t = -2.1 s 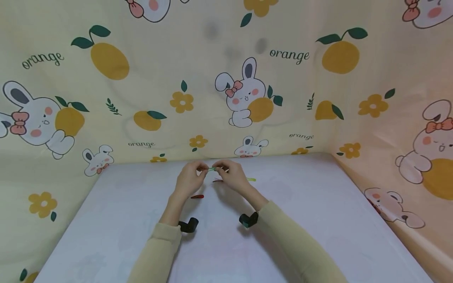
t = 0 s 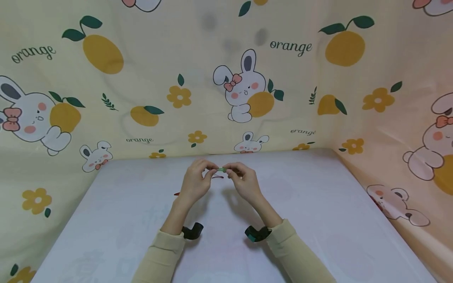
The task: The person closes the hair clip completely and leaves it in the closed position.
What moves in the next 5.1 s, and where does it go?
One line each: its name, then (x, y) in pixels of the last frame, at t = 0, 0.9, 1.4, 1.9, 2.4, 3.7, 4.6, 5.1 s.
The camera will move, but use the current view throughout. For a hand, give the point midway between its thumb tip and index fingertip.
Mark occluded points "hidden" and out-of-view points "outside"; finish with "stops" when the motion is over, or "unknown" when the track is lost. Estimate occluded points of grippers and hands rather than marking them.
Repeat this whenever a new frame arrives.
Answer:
green snap hair clip: (222, 170) (221, 172) (222, 172) (222, 170) (222, 171) (217, 176) (213, 186) (213, 191)
left hand: (221, 169) (220, 171) (220, 171) (222, 170) (223, 172) (217, 177) (213, 187) (213, 192)
right hand: (229, 169) (229, 172) (230, 171) (230, 169) (231, 169) (224, 176) (222, 187) (220, 191)

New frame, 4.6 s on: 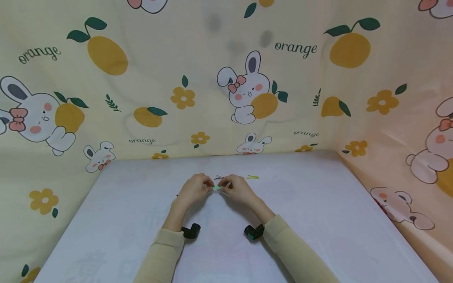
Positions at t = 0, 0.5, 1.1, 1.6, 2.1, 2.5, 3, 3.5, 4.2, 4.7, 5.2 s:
left hand: (216, 188) (216, 193) (215, 193) (216, 193) (216, 186) (217, 178) (219, 177) (221, 178) (221, 178) (220, 178) (222, 174)
right hand: (225, 188) (223, 192) (222, 193) (223, 193) (226, 191) (231, 182) (231, 174) (229, 175) (228, 177) (228, 175) (229, 172)

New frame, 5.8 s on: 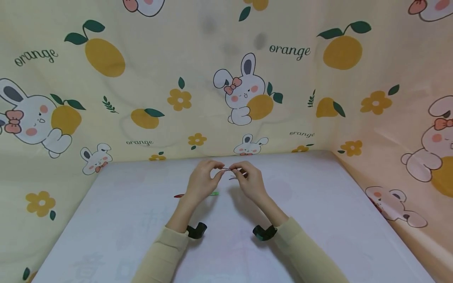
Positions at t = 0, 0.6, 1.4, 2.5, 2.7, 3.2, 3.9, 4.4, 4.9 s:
red snap hair clip: (226, 170) (230, 170) (228, 175) (228, 178) (228, 177) (229, 175) (229, 175) (229, 176) (228, 179)
left hand: (228, 169) (231, 171) (228, 175) (228, 177) (228, 177) (230, 176) (230, 176) (229, 177) (228, 182)
right hand: (236, 169) (239, 169) (237, 174) (236, 177) (236, 176) (238, 174) (237, 174) (237, 175) (236, 180)

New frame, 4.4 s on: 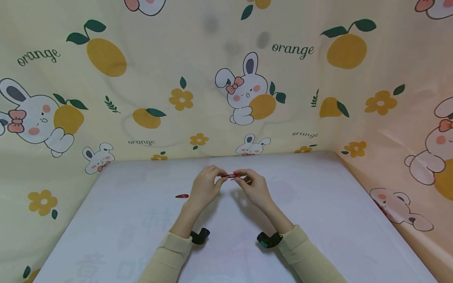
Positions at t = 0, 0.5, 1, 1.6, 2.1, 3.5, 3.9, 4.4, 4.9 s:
red snap hair clip: (231, 176) (230, 180) (229, 184) (229, 189) (228, 191) stops
left hand: (231, 177) (230, 182) (229, 185) (229, 191) (229, 193) (232, 183) (233, 177) stops
right hand: (239, 176) (238, 180) (237, 183) (236, 190) (237, 191) (240, 178) (246, 172) (245, 177) (245, 178)

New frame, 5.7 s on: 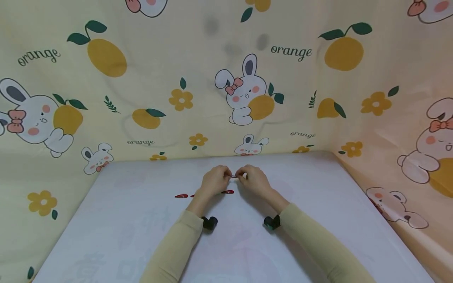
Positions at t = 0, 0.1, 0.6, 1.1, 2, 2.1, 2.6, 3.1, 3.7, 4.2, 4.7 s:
left hand: (234, 177) (234, 176) (239, 173) (240, 168) (241, 172) stops
right hand: (242, 176) (242, 175) (246, 170) (247, 169) (247, 170) stops

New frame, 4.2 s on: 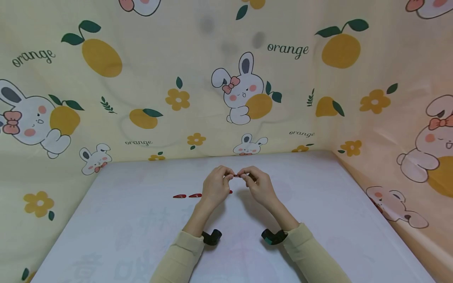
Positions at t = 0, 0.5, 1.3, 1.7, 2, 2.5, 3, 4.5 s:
red snap hair clip: (237, 175) (238, 174) (239, 173) (239, 172) (239, 173) (240, 176) (240, 179) (241, 190)
left hand: (237, 175) (239, 174) (240, 174) (239, 173) (240, 174) (241, 176) (243, 179) (243, 190)
right hand: (245, 175) (245, 173) (247, 171) (245, 172) (245, 173) (247, 176) (249, 179) (249, 191)

